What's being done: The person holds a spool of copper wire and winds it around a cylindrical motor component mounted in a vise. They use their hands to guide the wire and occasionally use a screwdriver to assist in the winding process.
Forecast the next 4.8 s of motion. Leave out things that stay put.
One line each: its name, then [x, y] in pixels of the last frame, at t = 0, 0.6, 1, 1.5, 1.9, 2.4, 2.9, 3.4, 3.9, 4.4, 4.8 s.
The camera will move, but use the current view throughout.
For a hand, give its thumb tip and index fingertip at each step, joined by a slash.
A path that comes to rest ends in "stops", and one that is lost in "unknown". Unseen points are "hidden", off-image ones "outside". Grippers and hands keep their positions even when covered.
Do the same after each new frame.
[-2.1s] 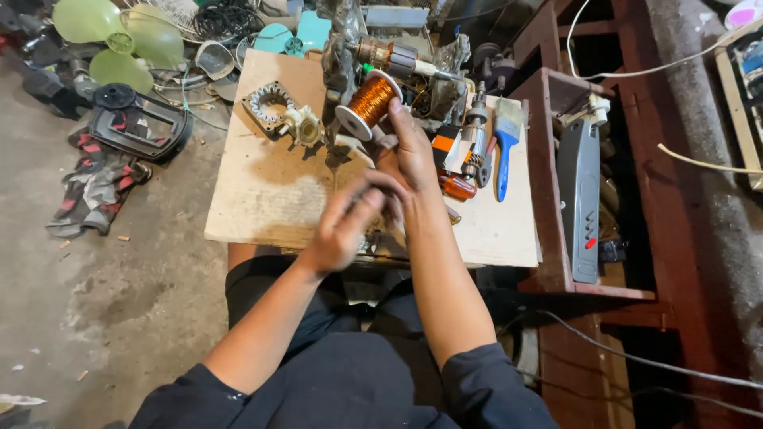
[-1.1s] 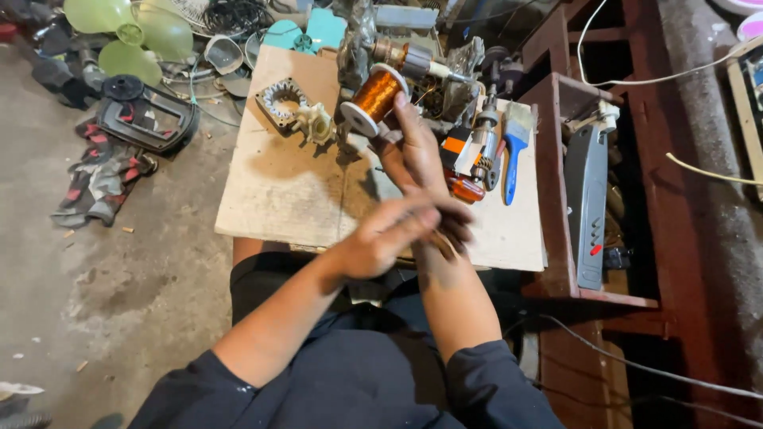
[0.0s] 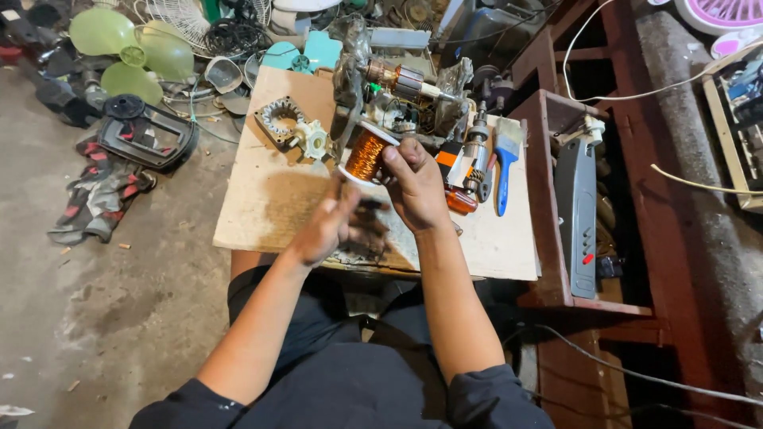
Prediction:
white spool of copper wire: [368, 155] [367, 155] [391, 174] [392, 175] [374, 166] [351, 134] [369, 131] [360, 128] [367, 141] [373, 150] [367, 143]
left hand: [358, 187]/[361, 169] [353, 155]/[364, 140] [391, 170]/[392, 147] [390, 166]/[390, 141] [381, 165]/[368, 152] [357, 141]/[341, 134] [370, 151]/[349, 126] [363, 150]/[336, 122] [368, 164]/[365, 136] [378, 163]/[385, 154] [375, 149]/[380, 141]
right hand: [388, 149]/[411, 162] [407, 148]/[400, 163] [422, 106]/[409, 101] [425, 97]/[416, 96] [400, 102]/[396, 102] [387, 130]/[380, 130] [388, 118]/[385, 127] [374, 90]/[375, 83] [379, 104]/[381, 90] [384, 113]/[384, 100] [382, 99]/[381, 87]

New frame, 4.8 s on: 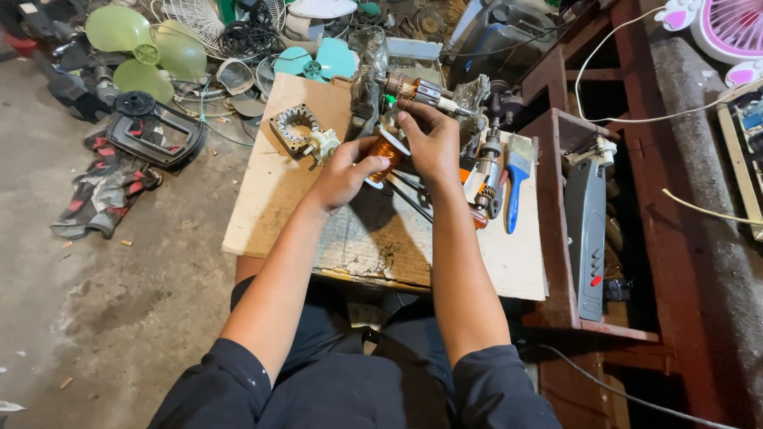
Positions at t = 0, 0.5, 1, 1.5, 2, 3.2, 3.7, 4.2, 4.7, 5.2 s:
white spool of copper wire: [384, 156] [383, 152] [367, 146] [368, 117] [394, 166] [408, 215] [395, 214] [396, 220] [387, 207] [361, 169]
left hand: [392, 162]/[396, 155] [390, 156]/[394, 146] [373, 148]/[381, 133] [377, 120]/[382, 102] [403, 179]/[406, 156] [411, 236]/[416, 200] [403, 234]/[405, 206] [402, 239]/[399, 215] [408, 228]/[394, 210] [379, 180]/[357, 146]
right hand: [400, 113]/[399, 101] [407, 104]/[403, 94] [433, 114]/[443, 85] [431, 109]/[428, 107] [433, 120]/[431, 98] [440, 123]/[436, 113] [435, 100]/[424, 121] [430, 113]/[426, 124] [395, 159]/[399, 138] [410, 162]/[407, 152]

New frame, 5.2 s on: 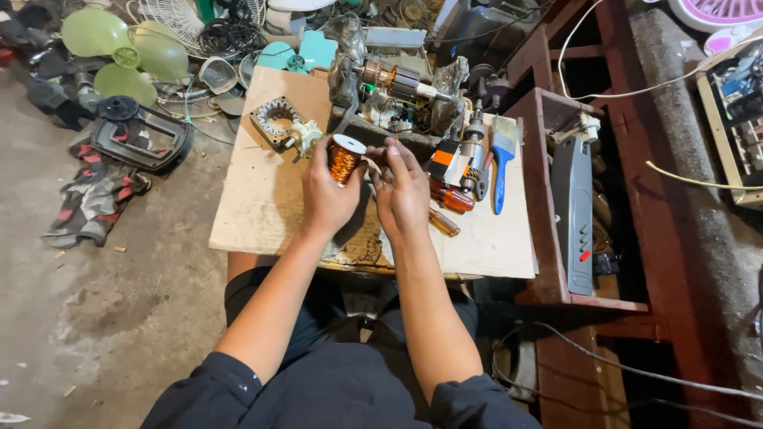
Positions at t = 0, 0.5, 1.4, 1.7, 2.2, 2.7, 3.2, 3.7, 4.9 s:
white spool of copper wire: [343, 160] [326, 158] [336, 154] [357, 176] [377, 234] [371, 164] [364, 184] [381, 220] [353, 162]
left hand: [362, 169]/[337, 137] [358, 154]/[327, 141] [359, 153]/[339, 135] [384, 188]/[366, 158] [387, 256]/[389, 219] [386, 180]/[378, 160] [367, 210]/[361, 166] [380, 233]/[381, 207] [349, 159]/[341, 154]
right hand: [391, 150]/[388, 140] [345, 135]/[351, 121] [390, 94]/[385, 87] [415, 117]/[407, 113] [419, 144]/[406, 130] [409, 170]/[400, 160] [411, 171]/[402, 165] [383, 114]/[374, 112] [379, 147]/[370, 134]

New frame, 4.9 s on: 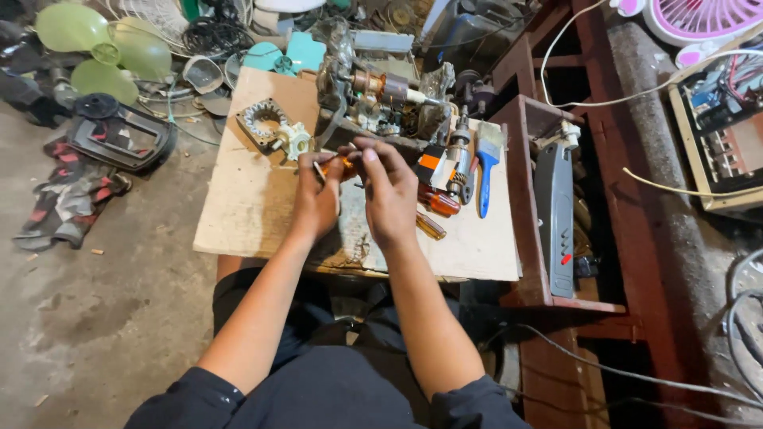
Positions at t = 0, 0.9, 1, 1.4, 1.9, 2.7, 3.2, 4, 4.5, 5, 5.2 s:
white spool of copper wire: [340, 166] [340, 160] [338, 151] [330, 159] [302, 140] [320, 156] [329, 178] [367, 212] [325, 155] [327, 160] [337, 171]
left hand: [336, 163]/[328, 157] [352, 167]/[330, 154] [345, 156]/[320, 149] [343, 161]/[326, 147] [330, 147]/[300, 122] [341, 169]/[319, 140] [355, 189]/[329, 159] [349, 220]/[363, 188] [335, 173]/[313, 144] [327, 175]/[306, 152] [334, 190]/[322, 159]
right hand: [366, 152]/[357, 139] [366, 159]/[365, 144] [368, 159]/[362, 152] [371, 170]/[361, 175] [351, 150]/[364, 130] [388, 92]/[386, 55] [394, 128]/[395, 87] [371, 155]/[377, 133] [354, 172]/[351, 152] [352, 161]/[351, 161] [347, 148]/[349, 137]

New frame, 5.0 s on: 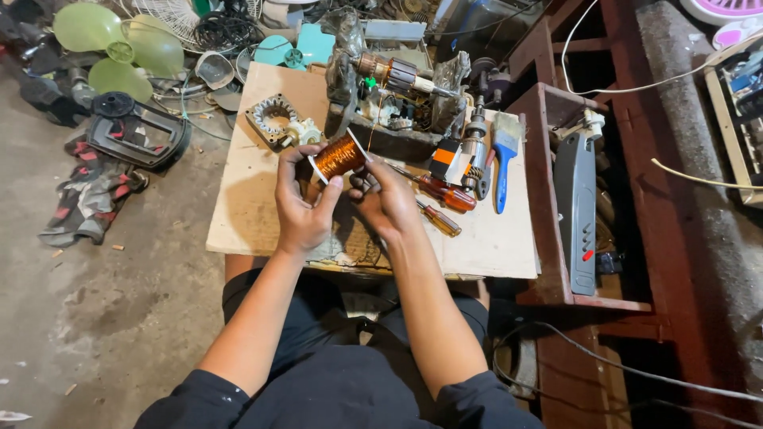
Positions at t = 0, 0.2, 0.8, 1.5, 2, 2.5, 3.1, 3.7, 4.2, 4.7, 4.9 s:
white spool of copper wire: [339, 158] [349, 169] [382, 200] [332, 155] [354, 168] [392, 184] [327, 141] [355, 195] [368, 202] [346, 157] [346, 150]
left hand: [339, 173]/[317, 150] [345, 189]/[333, 157] [375, 213]/[382, 177] [339, 170]/[308, 160] [346, 181]/[344, 151] [385, 182]/[393, 152] [329, 150]/[304, 143] [353, 198]/[359, 172] [368, 205]/[366, 175] [352, 166]/[328, 154] [346, 155]/[328, 151]
right hand: [364, 157]/[363, 157] [359, 144]/[361, 133] [423, 99]/[411, 90] [391, 156]/[381, 155] [373, 146]/[369, 135] [412, 108]/[405, 103] [371, 151]/[362, 159] [363, 153]/[356, 158] [378, 100]/[373, 92] [403, 164]/[395, 160] [394, 180]/[386, 184]

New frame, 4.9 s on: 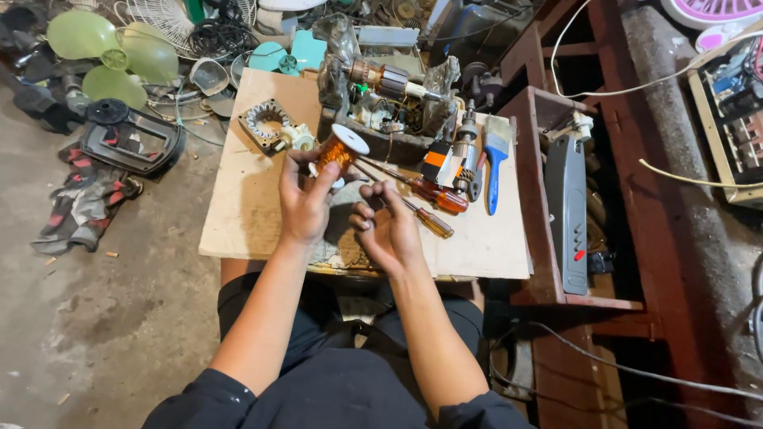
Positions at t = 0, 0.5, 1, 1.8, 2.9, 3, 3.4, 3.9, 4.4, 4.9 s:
white spool of copper wire: [337, 154] [367, 218] [361, 203] [358, 210] [350, 172] [352, 169] [359, 192] [350, 227] [299, 178] [329, 182]
left hand: [337, 159]/[319, 155] [366, 217]/[366, 199] [370, 199]/[362, 192] [349, 181]/[352, 176] [341, 161]/[345, 167] [345, 165]/[338, 161] [359, 189]/[354, 170] [335, 194]/[359, 206] [264, 168]/[291, 163] [350, 182]/[337, 166]
right hand: [386, 183]/[377, 188] [392, 129]/[385, 121] [383, 117]/[375, 111] [397, 171]/[388, 170] [352, 195]/[369, 196] [357, 192]/[363, 187] [384, 183]/[373, 190] [352, 149]/[346, 129] [402, 163]/[395, 159] [398, 171]/[374, 175]

